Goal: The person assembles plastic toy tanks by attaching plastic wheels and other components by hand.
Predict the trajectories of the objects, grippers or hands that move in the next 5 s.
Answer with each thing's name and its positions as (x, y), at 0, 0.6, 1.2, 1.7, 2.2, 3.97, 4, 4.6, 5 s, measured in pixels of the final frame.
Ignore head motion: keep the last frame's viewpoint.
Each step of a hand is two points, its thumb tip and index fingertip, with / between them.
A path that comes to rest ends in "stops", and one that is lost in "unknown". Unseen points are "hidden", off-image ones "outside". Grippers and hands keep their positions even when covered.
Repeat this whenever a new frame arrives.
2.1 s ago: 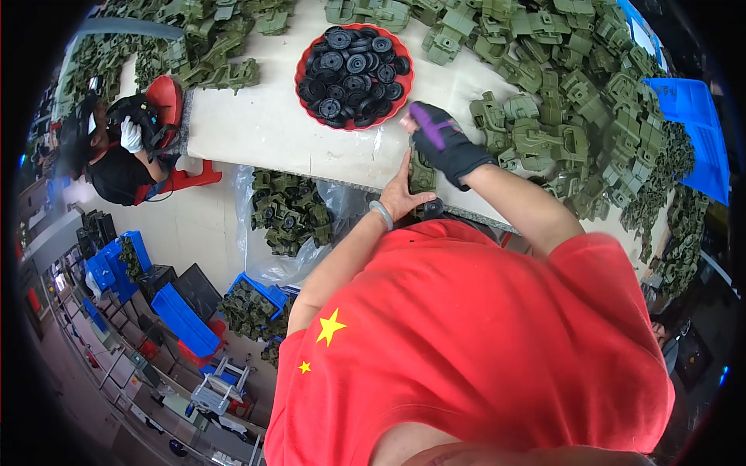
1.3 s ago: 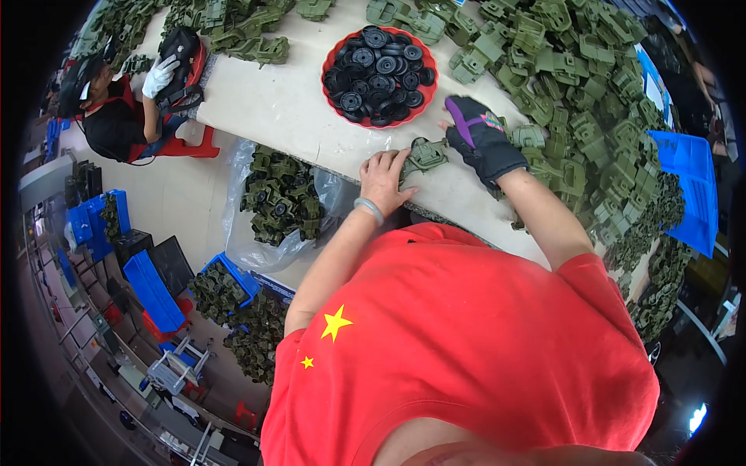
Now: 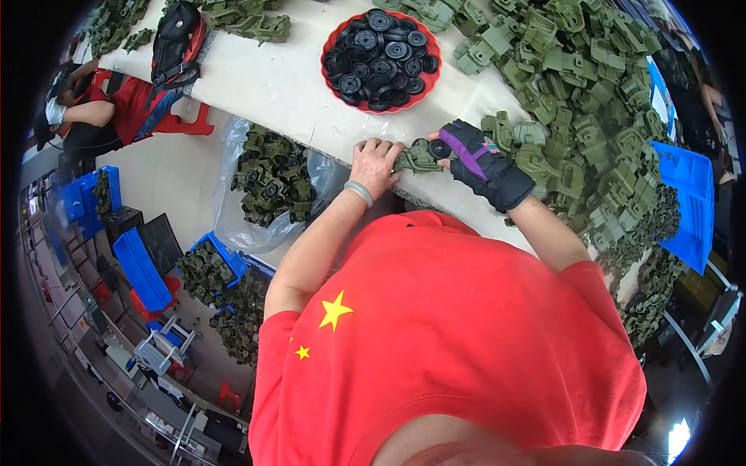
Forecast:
black plastic wheel: (439, 149) (421, 152) hidden hidden hidden (433, 198) (432, 197) (428, 188) (418, 194)
black plastic wheel: hidden hidden hidden hidden hidden (449, 141) (449, 139) (421, 141) (421, 145)
left hand: (399, 173)/(402, 145) (392, 174)/(395, 149) (402, 178)/(408, 151) (404, 182)/(406, 154) (397, 182)/(398, 154) (432, 178)/(423, 166) (431, 180)/(421, 166) (428, 173)/(402, 173) (420, 172)/(404, 170)
right hand: (444, 165)/(434, 139) (430, 167)/(421, 143) (409, 141)/(406, 130) (407, 154)/(403, 143) (399, 149)/(400, 141) (444, 151)/(454, 144) (445, 151)/(454, 143) (432, 153)/(427, 140) (431, 158)/(431, 144)

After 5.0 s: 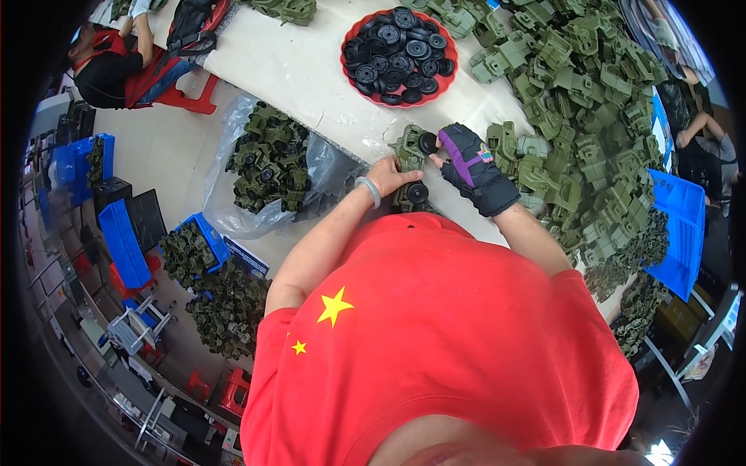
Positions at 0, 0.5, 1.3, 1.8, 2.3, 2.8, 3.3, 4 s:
green toy vehicle body: (410, 167) (411, 169) (413, 169) (414, 173) (414, 173) (414, 164) (419, 165) (398, 178)
black plastic wheel: (417, 193) (418, 198) (418, 198) (421, 202) (421, 197) (422, 193) (424, 197) (408, 214)
black plastic wheel: (429, 143) (430, 142) (435, 146) hidden hidden hidden hidden (423, 162)
left hand: (423, 171)/(406, 169) (424, 180)/(404, 172) (427, 182)/(405, 176) (429, 183)/(408, 155) (432, 186)/(408, 167) (431, 176)/(408, 164) (433, 181)/(412, 164) (415, 199)/(392, 180)
right hand: (437, 158)/(439, 143) (439, 154)/(433, 131) (440, 159)/(439, 135) (405, 153)/(396, 142) (408, 155)/(394, 144) (407, 110)/(410, 106) (420, 112)/(424, 111) (409, 125)/(412, 123)

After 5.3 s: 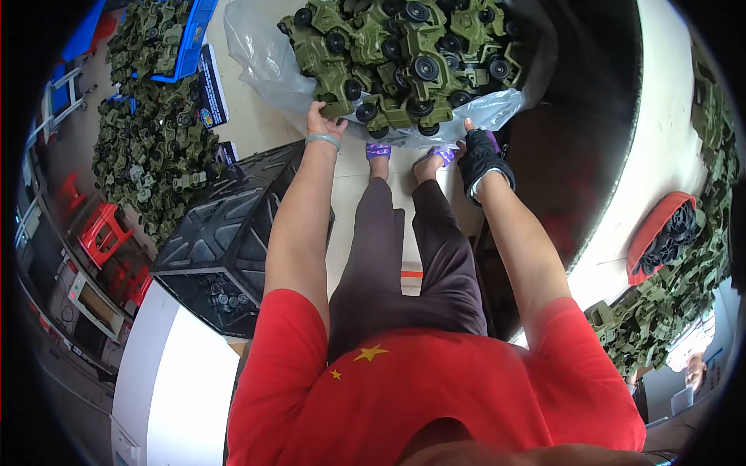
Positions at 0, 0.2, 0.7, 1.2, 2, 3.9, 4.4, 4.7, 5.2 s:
clear plastic bag of toy vehicles: (396, 64) (394, 64) (389, 78) (381, 67) (396, 37) stops
left hand: (322, 98)/(328, 99) (324, 103)/(325, 104) (324, 128)/(323, 127) (279, 153)/(277, 146) (299, 247)/(299, 241) (267, 249)/(272, 242) (278, 265)/(285, 256) (281, 267)/(289, 257) (282, 277)/(292, 269)
right hand: (469, 121)/(460, 135) (455, 121)/(457, 122) (459, 149)/(457, 152) (471, 191)/(468, 183) (506, 423)/(495, 406) (471, 442)/(478, 425) (430, 419)/(433, 402) (487, 415)/(488, 403) (490, 404)/(488, 392)

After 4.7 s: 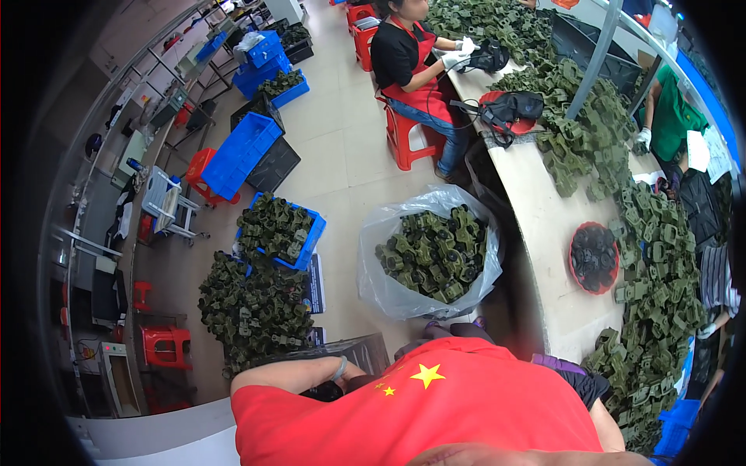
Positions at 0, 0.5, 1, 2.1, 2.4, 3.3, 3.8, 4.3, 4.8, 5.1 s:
green toy vehicle body: hidden hidden hidden (669, 397) (664, 396) (656, 337) (561, 298) (551, 300) (546, 303) (540, 305)
left hand: (372, 370)/(376, 370) (372, 374)/(378, 376) (386, 382)/(390, 387) (517, 332)/(524, 321) (529, 333)/(535, 322) (593, 329)/(597, 302) (562, 303)/(557, 307) (551, 307)/(541, 303) (547, 309)/(536, 299) (540, 310)/(531, 302)
right hand: (531, 399)/(528, 393) (535, 404)/(530, 398) (551, 362)/(551, 358) (654, 389)/(670, 395) (658, 390)/(662, 410) (653, 339)/(657, 333) (602, 303)/(619, 288) (628, 301)/(636, 293) (585, 284)/(593, 276) (582, 286)/(590, 281)

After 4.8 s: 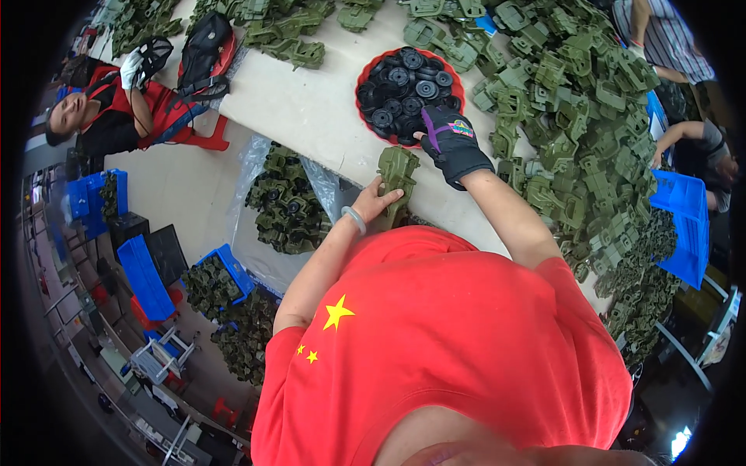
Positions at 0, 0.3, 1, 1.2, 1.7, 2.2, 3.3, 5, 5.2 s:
green toy vehicle body: (395, 184) (393, 188) (402, 188) (416, 186) (431, 180) (432, 188) (436, 184) (436, 192) (436, 191)
black plastic wheel: hidden (419, 134) (457, 171) (462, 177) (473, 192) (475, 198) (479, 193) (460, 181) (462, 181)
left hand: (401, 192)/(389, 180) (396, 195)/(389, 184) (405, 192)/(404, 190) (419, 189)/(417, 191) (429, 184)/(423, 174) (429, 183)/(422, 176) (428, 200)/(419, 179) (438, 219)/(421, 194) (437, 220)/(420, 188)
right hand: (419, 136)/(424, 114) (420, 135)/(426, 121) (459, 185)/(460, 171) (457, 201)/(455, 185) (470, 198)/(480, 187) (474, 199)/(479, 193) (477, 201)/(485, 188) (455, 188)/(464, 171) (464, 181)/(474, 167)

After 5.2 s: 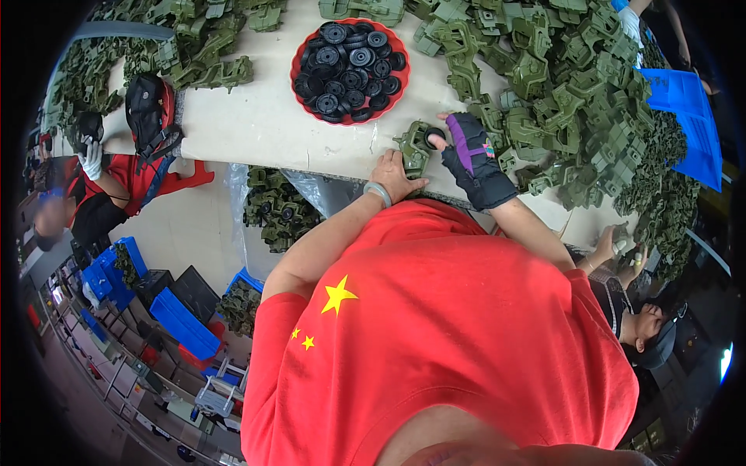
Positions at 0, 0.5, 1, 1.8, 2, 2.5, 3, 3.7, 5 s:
green toy vehicle body: (414, 155) (415, 164) (411, 161) (412, 167) (400, 156) (410, 154) (419, 160) (413, 164) (416, 171)
black plastic wheel: (435, 137) hidden hidden hidden hidden (385, 185) (389, 126) (371, 147) (381, 158)
black plastic wheel: hidden hidden hidden hidden (360, 114) (410, 112) (453, 169) (437, 157) hidden
left hand: (425, 183)/(399, 155) (429, 185)/(404, 155) (426, 188)/(402, 156) (428, 182)/(402, 161) (426, 172)/(402, 156) (387, 175)/(373, 151) (403, 160)/(414, 141) (406, 177)/(404, 152) (412, 182)/(408, 163)
right hand: (435, 137)/(441, 119) (399, 137)/(397, 127) (400, 128)/(401, 119) (391, 132)/(389, 116) (370, 122)/(366, 101) (414, 107)/(414, 97) (458, 168)/(455, 161) (439, 154)/(441, 149) (419, 150)/(415, 138)

